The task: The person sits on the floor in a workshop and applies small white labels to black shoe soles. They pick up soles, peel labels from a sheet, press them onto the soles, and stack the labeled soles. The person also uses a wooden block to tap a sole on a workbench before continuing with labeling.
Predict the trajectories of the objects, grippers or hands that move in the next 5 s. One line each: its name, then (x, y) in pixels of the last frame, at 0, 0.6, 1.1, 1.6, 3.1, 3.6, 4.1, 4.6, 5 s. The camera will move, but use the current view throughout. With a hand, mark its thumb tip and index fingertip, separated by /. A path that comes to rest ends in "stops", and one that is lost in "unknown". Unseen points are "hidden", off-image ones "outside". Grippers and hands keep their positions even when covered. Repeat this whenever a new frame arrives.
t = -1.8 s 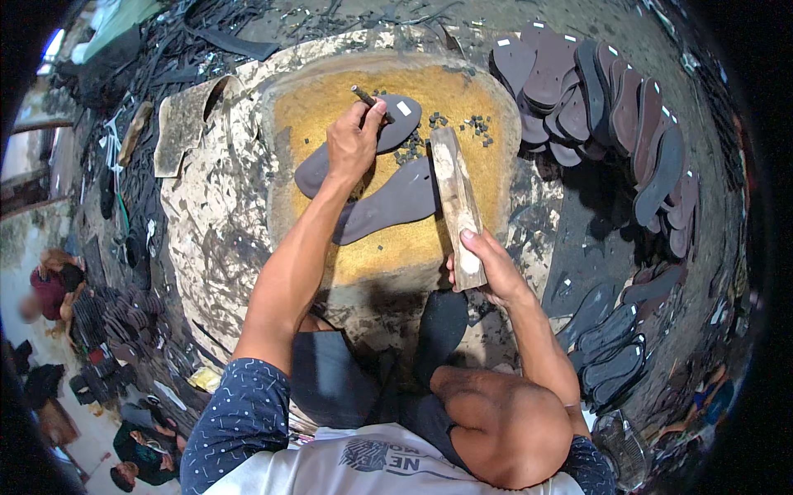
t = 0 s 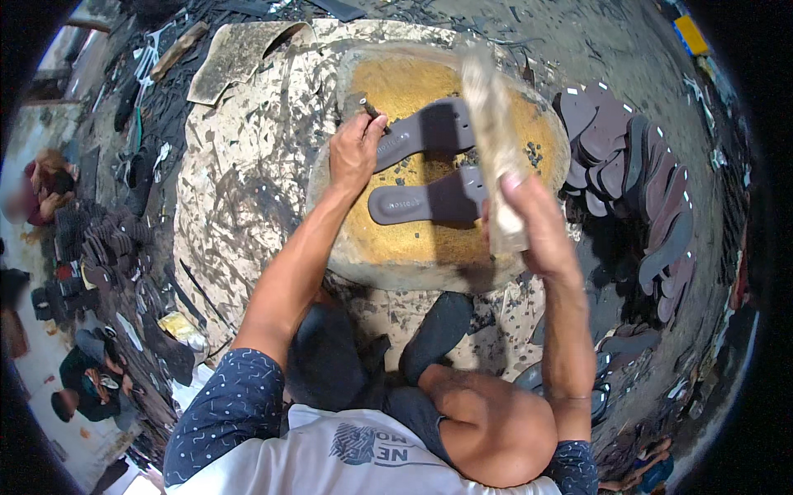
wooden block mallet: (493, 151) (465, 170) (455, 169) (462, 175) (469, 239) (495, 231) (466, 242) (519, 243) (500, 220)
metal hole punch: (370, 110) (352, 106) (380, 126) (417, 139) (345, 146) (403, 186) (402, 191) (497, 149) (589, 114)
grey-brown labeled sole: (421, 132) (421, 132) (421, 132) (421, 132) (421, 132) (421, 132) (421, 132) (453, 134) (633, 159)
grey-brown labeled sole: (430, 200) (430, 200) (430, 200) (430, 200) (430, 200) (430, 200) (430, 200) (451, 146) (623, 170)
left hand: (383, 120)/(380, 124) (351, 99)/(364, 106) (391, 134)/(388, 133) (418, 150)/(412, 140) (370, 150)/(377, 150) (412, 201)/(410, 193) (415, 201)/(411, 191) (433, 153)/(423, 141) (598, 121)/(591, 120)
right hand: (508, 174)/(495, 179) (471, 191)/(460, 184) (461, 191)/(449, 183) (450, 226)/(474, 184) (474, 265)/(466, 268) (505, 266)/(482, 271) (468, 279)/(460, 272) (515, 270)/(501, 272) (498, 257)/(488, 248)

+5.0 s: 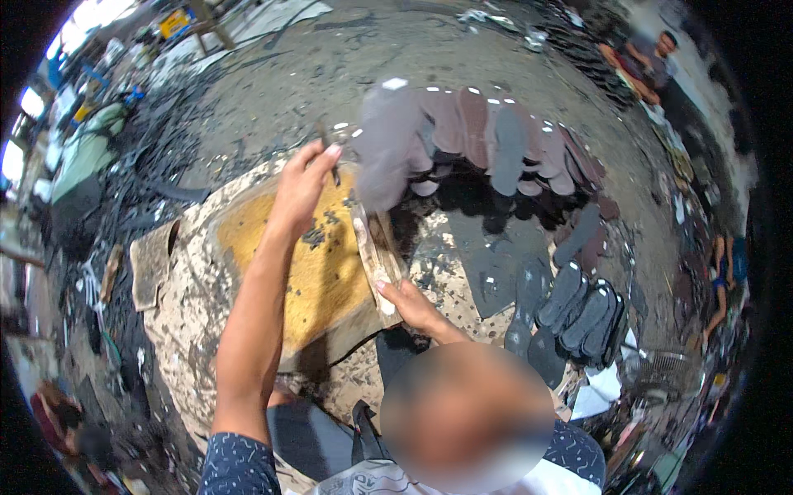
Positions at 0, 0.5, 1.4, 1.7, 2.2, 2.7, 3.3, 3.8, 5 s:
wooden block mallet: (378, 264) (344, 215) (138, 120) (146, 136) stops
metal hole punch: (330, 155) (241, 320) hidden hidden hidden hidden hidden hidden hidden
thick yellow cutting board: (310, 266) (306, 252) (127, 185) (100, 208) stops
left hand: (334, 154)/(338, 154) (231, 307)/(237, 309) (37, 292)/(43, 283) (96, 436)/(99, 430) (429, 462)/(430, 458) outside outside (417, 471)/(412, 480) outside
right hand: (382, 288)/(378, 288) (411, 197)/(402, 201) (141, 77)/(151, 84) (145, 138)/(157, 133) (252, 267)/(255, 258) (223, 251)/(228, 248) (210, 290)/(204, 282) (239, 274)/(236, 263) (119, 351)/(123, 346)

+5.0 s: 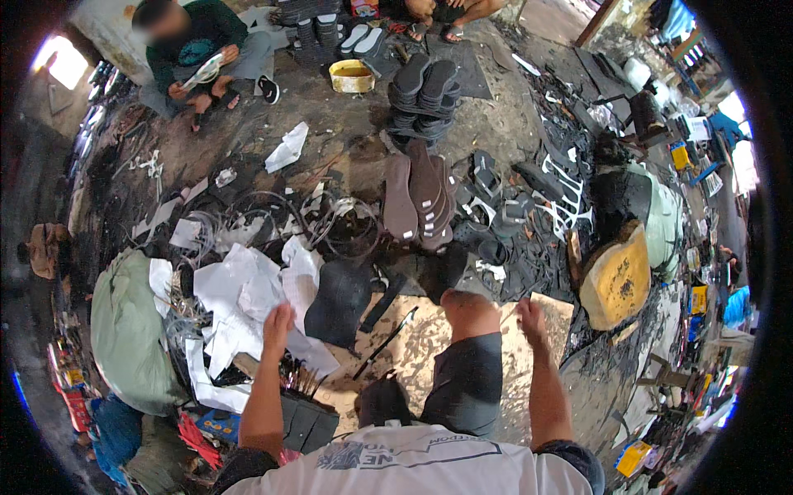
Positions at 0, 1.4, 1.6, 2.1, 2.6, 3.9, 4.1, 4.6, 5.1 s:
tall stack of black soles: (424, 97) (399, 101) (394, 99) (492, 108) (578, 298) (507, 386) stops
small bunch of black soles: hidden hidden hidden hidden hidden (560, 365) (526, 391) (435, 397) (459, 405)
small bunch of black soles: hidden hidden hidden hidden hidden (552, 333) (515, 367) (411, 401) (439, 404)
left hand: (284, 308)/(291, 310) (387, 158)/(381, 150) (360, 153)/(370, 143) (452, 133)/(444, 127) (512, 316)/(514, 291) (533, 370)/(528, 334) (481, 406)/(484, 364) (402, 411)/(409, 385) (293, 324)/(301, 326)
right hand: (519, 303)/(519, 309) (416, 153)/(422, 140) (411, 144)/(416, 131) (484, 147)/(491, 137) (533, 343)/(534, 325) (564, 367)/(557, 356) (525, 399)/(521, 380) (452, 409)/(472, 389) (462, 407)/(473, 400)

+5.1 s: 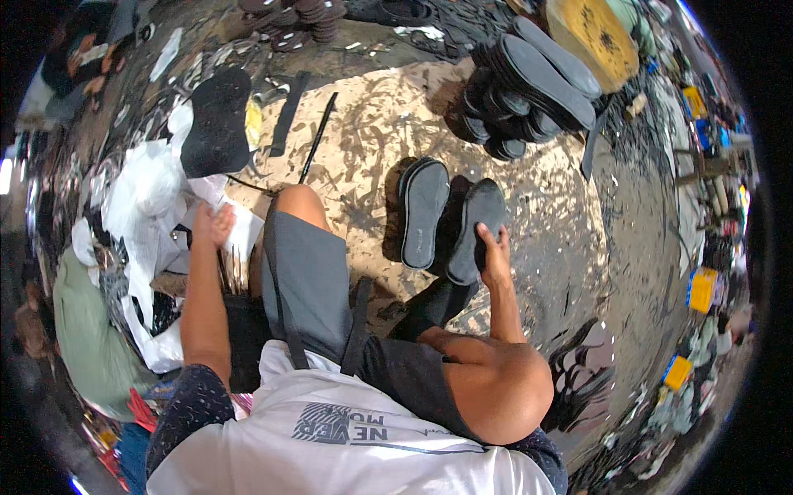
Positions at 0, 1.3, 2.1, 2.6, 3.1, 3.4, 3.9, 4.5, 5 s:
small bunch of black soles: (476, 230) (472, 211) (472, 211) (472, 211) (472, 211) (472, 211) (467, 226) (475, 218) (532, 226)
white label sheet: (235, 226) (478, 255) (494, 235) (492, 229) (483, 230) (477, 248) (492, 287) (505, 259) (468, 250)
left hand: (201, 194)/(217, 198) (462, 236)/(464, 228) (454, 233)/(457, 227) (457, 224)/(456, 220) (447, 226)/(450, 221) (442, 249)/(440, 245) (449, 279)/(442, 272) (459, 262)/(456, 256) (441, 235)/(446, 221)
right hand: (481, 225)/(496, 221) (501, 244)/(501, 221) (467, 230)/(468, 229) (479, 227)/(484, 225) (481, 223)/(503, 207) (462, 191)/(479, 170) (469, 194)/(467, 198) (477, 211)/(482, 198) (499, 215)/(499, 207)

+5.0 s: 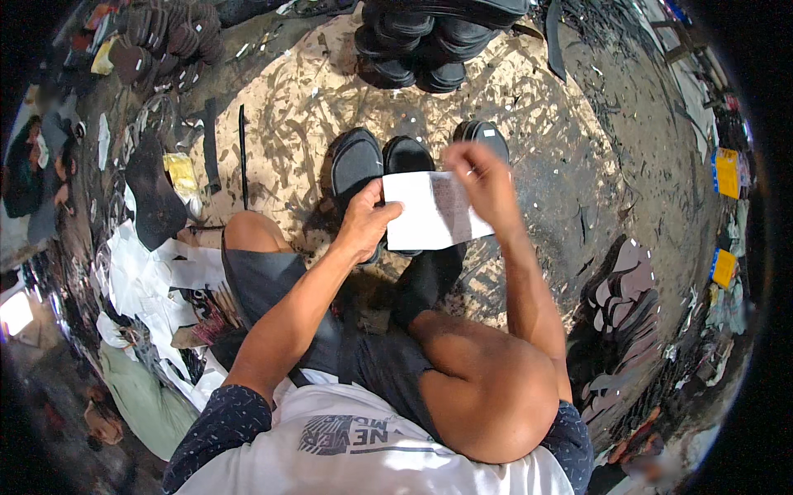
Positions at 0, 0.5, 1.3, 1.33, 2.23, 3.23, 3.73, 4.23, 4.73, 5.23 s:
small bunch of black soles: (408, 173) (408, 173) (408, 173) (408, 173) (408, 173) (425, 168) (496, 168) stops
white label sheet: (439, 209) (450, 207) (452, 190) (452, 194) (472, 218) (482, 228) (415, 199) (427, 171) (421, 183) (446, 223)
left hand: (400, 205)/(403, 185) (411, 200)/(415, 187) (413, 195)/(416, 186) (413, 194)/(416, 185) (423, 223)/(421, 220) (433, 218)/(432, 211) (355, 177)/(361, 172) (391, 184)/(380, 158) (371, 184)/(373, 171) (386, 225)/(381, 220)
right hand: (456, 159)/(454, 149) (423, 192)/(429, 182) (428, 192)/(433, 188) (430, 193)/(434, 189) (418, 143)/(424, 116) (434, 154)/(441, 132) (458, 147)/(463, 134) (405, 178)/(410, 169) (390, 180)/(399, 144) (385, 146)/(403, 123)

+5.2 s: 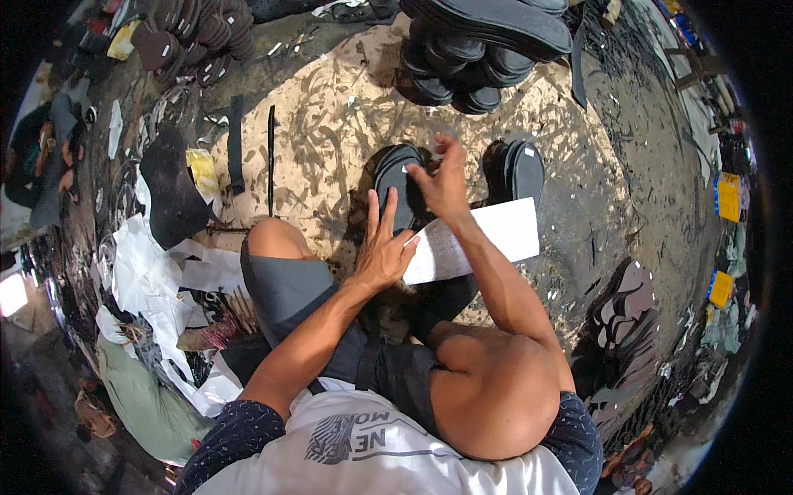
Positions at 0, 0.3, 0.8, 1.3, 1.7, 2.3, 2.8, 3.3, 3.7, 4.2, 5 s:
small bunch of black soles: (399, 196) (391, 213) (420, 184) (471, 178) stops
small bunch of black soles: hidden hidden (402, 167) (402, 167) (402, 167) (402, 167) (402, 167) (390, 191) (386, 204) (383, 216) (391, 204)
white label sheet: (472, 241) (470, 247) (462, 244) (417, 209) (410, 211) (403, 214) (395, 216) (442, 261) (444, 266) (427, 278) (421, 252)
left hand: (416, 240)/(409, 235) (412, 255)/(405, 252) (410, 238)/(413, 225) (354, 199)/(379, 178) (366, 197)/(392, 173) (374, 192)/(400, 166) (366, 192)/(396, 172) (407, 235)/(415, 222) (399, 253)/(406, 233) (383, 267)/(387, 253) (370, 244)/(368, 225)
right hand: (419, 162)/(438, 141) (406, 154)/(414, 158) (431, 156)/(438, 139) (444, 172)/(447, 160) (420, 192)/(425, 183) (430, 187)/(438, 182) (430, 186)/(450, 150) (402, 156)/(417, 135) (415, 143)/(421, 152) (397, 165)/(401, 171) (385, 178)/(388, 154)

